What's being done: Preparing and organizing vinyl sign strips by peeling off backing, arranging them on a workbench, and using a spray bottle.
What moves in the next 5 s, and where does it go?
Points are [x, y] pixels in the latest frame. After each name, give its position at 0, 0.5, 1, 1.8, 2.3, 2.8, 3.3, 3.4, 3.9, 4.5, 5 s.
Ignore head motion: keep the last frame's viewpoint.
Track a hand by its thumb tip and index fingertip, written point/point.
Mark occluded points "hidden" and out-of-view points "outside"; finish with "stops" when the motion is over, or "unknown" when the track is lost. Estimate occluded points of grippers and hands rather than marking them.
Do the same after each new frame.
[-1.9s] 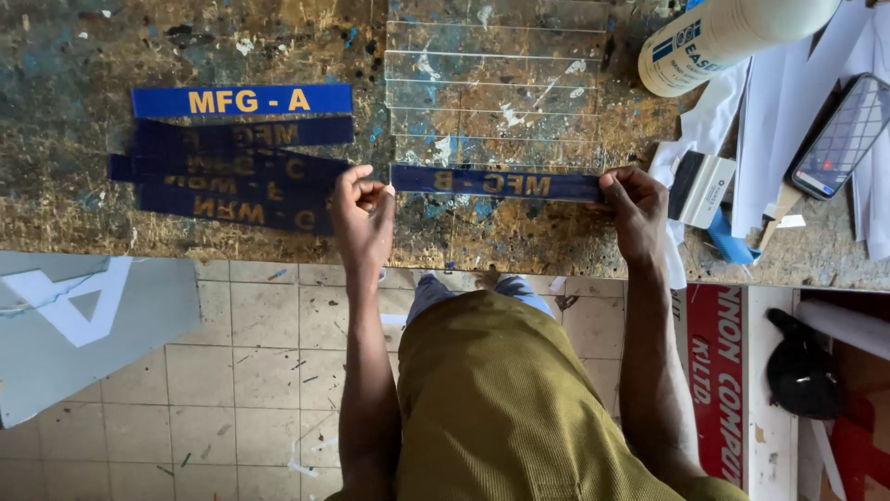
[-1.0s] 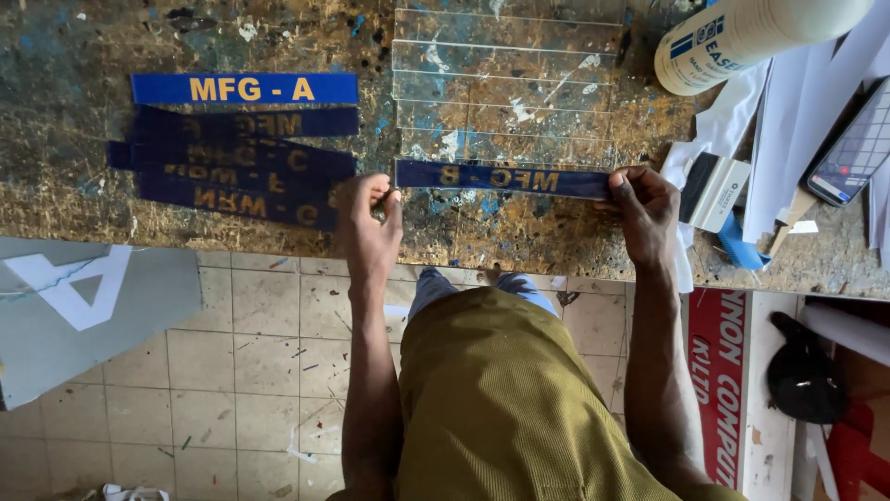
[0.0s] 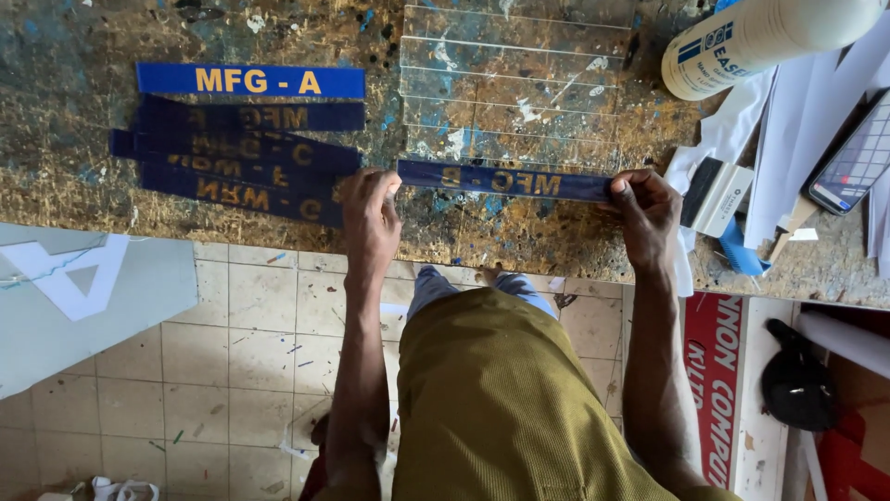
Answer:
left hand: [391, 191]/[400, 188] [391, 194]/[398, 191] [382, 191]/[390, 187] [389, 185]/[390, 183] [388, 185]/[389, 181] [395, 179]/[392, 179] [393, 179]/[391, 178] [393, 179]/[392, 175] [393, 175]/[396, 165] [390, 186]/[398, 168] [390, 179]/[399, 175]

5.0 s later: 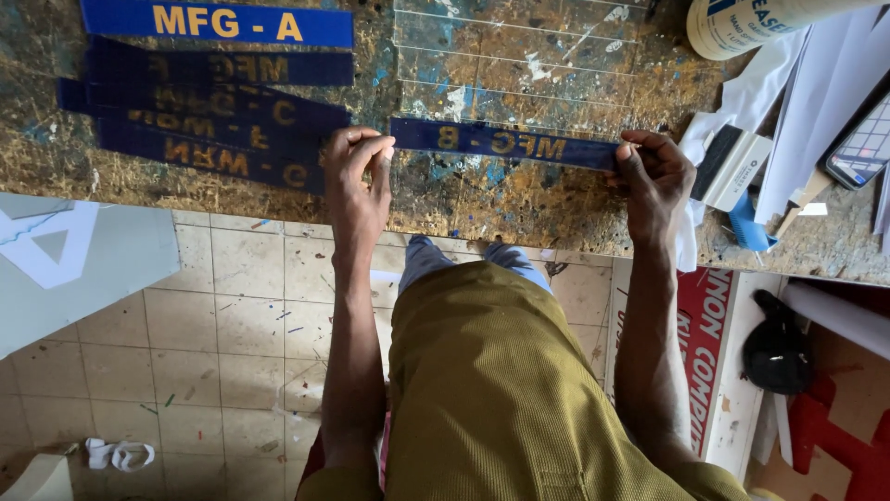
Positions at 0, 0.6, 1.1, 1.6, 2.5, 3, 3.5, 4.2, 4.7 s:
left hand: [384, 150]/[394, 146] [381, 147]/[388, 151] [386, 148]/[393, 145] [383, 154]/[391, 136] [386, 139]/[394, 123] [381, 142]/[397, 115] [397, 136]/[400, 117] [388, 142]/[384, 123] [395, 133]/[406, 125]
right hand: [626, 146]/[627, 135] [624, 145]/[626, 134] [624, 146]/[626, 134] [626, 144]/[627, 134] [623, 144]/[625, 134] [621, 143]/[624, 135] [620, 151]/[623, 139] [607, 162]/[616, 151] [611, 163]/[624, 148]

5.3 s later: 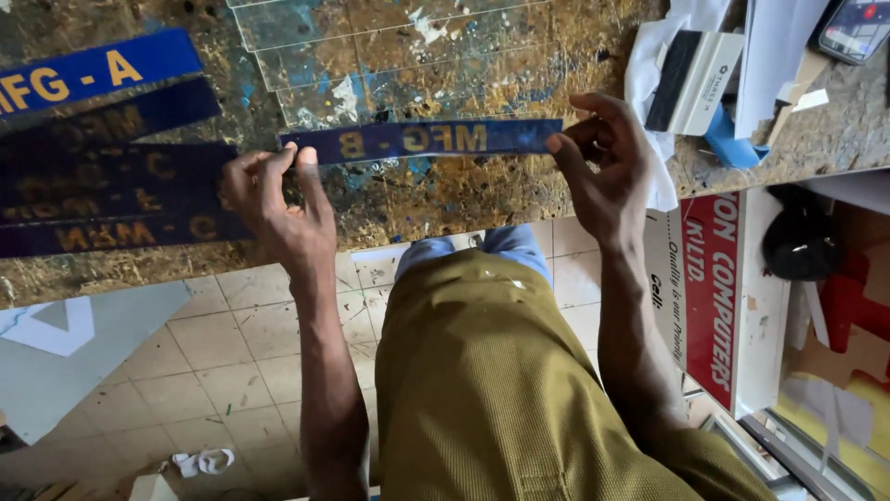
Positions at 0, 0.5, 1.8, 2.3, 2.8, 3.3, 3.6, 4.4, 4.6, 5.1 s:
right hand: [552, 136]/[571, 105] [558, 148]/[582, 118] [549, 119]/[566, 101] [549, 117]/[569, 101] [550, 119]/[571, 104] [550, 122]/[559, 120] [565, 135]/[574, 122] [556, 139]/[563, 134] [557, 138]/[555, 136] [557, 138]/[555, 123]

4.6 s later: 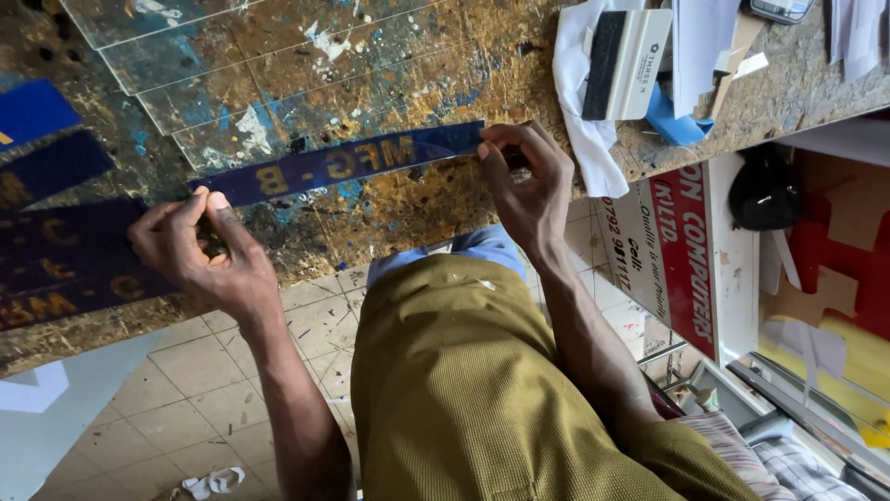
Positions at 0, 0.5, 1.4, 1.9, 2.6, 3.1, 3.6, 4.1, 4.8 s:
left hand: [208, 196]/[210, 192] [208, 194]/[211, 190] [211, 192]/[213, 188] [234, 196]/[235, 194] [446, 158]/[444, 145] [447, 160]/[448, 145] [463, 154]/[467, 121] [462, 153]/[466, 127] [457, 156]/[474, 130]
right hand: [484, 146]/[483, 142] [486, 143]/[482, 128] [487, 145]/[481, 122] [490, 153]/[489, 126] [494, 146]/[502, 137] [490, 142]/[505, 121] [497, 143]/[507, 120] [494, 145]/[504, 117] [491, 142]/[485, 125]

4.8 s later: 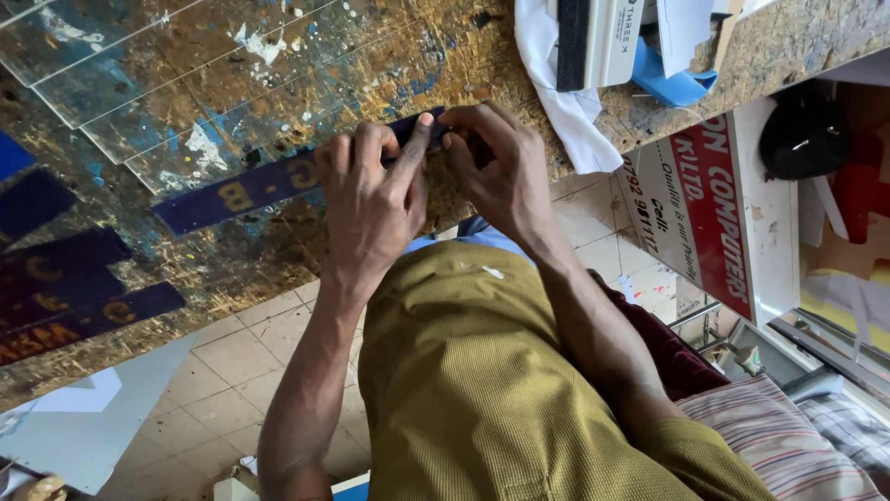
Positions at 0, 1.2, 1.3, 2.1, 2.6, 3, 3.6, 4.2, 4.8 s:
blue vinyl strip lettered MFG - B: [305, 173] [303, 172] [301, 172] [300, 171] [301, 171] [301, 172] [299, 173] [302, 170] [286, 176]
left hand: [414, 151]/[429, 121] [406, 169]/[420, 151] [407, 172]/[420, 155] [447, 207]/[430, 154] [356, 179]/[356, 157] [347, 172]/[350, 160] [349, 170]/[346, 170] [262, 214]/[259, 209] [152, 210]/[121, 200]
right hand: [449, 131]/[439, 115] [461, 187]/[435, 146] [463, 187]/[438, 149] [460, 187]/[439, 146] [446, 172]/[417, 133] [440, 171]/[417, 134] [434, 173]/[418, 133] [434, 169]/[422, 128] [428, 165]/[421, 127]

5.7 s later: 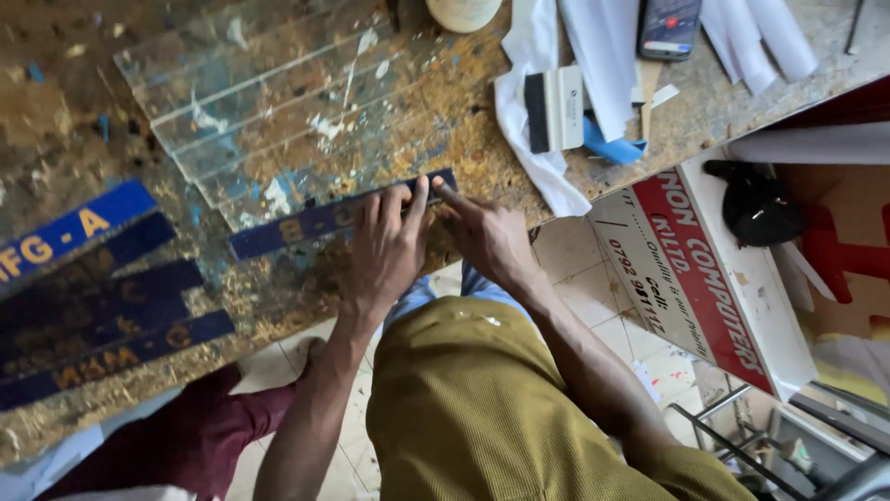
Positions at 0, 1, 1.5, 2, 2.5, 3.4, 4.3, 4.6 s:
left hand: [430, 215]/[422, 182] [418, 197]/[413, 176] [412, 190]/[406, 176] [414, 193]/[414, 174] [421, 214]/[424, 191] [389, 237]/[377, 221] [395, 248]/[366, 227] [397, 252]/[369, 227]
right hand: [445, 216]/[433, 188] [448, 213]/[434, 186] [448, 211]/[432, 184] [451, 214]/[431, 183] [457, 237]/[454, 194] [471, 212]/[448, 210] [452, 220]/[436, 207] [417, 228]/[389, 214]

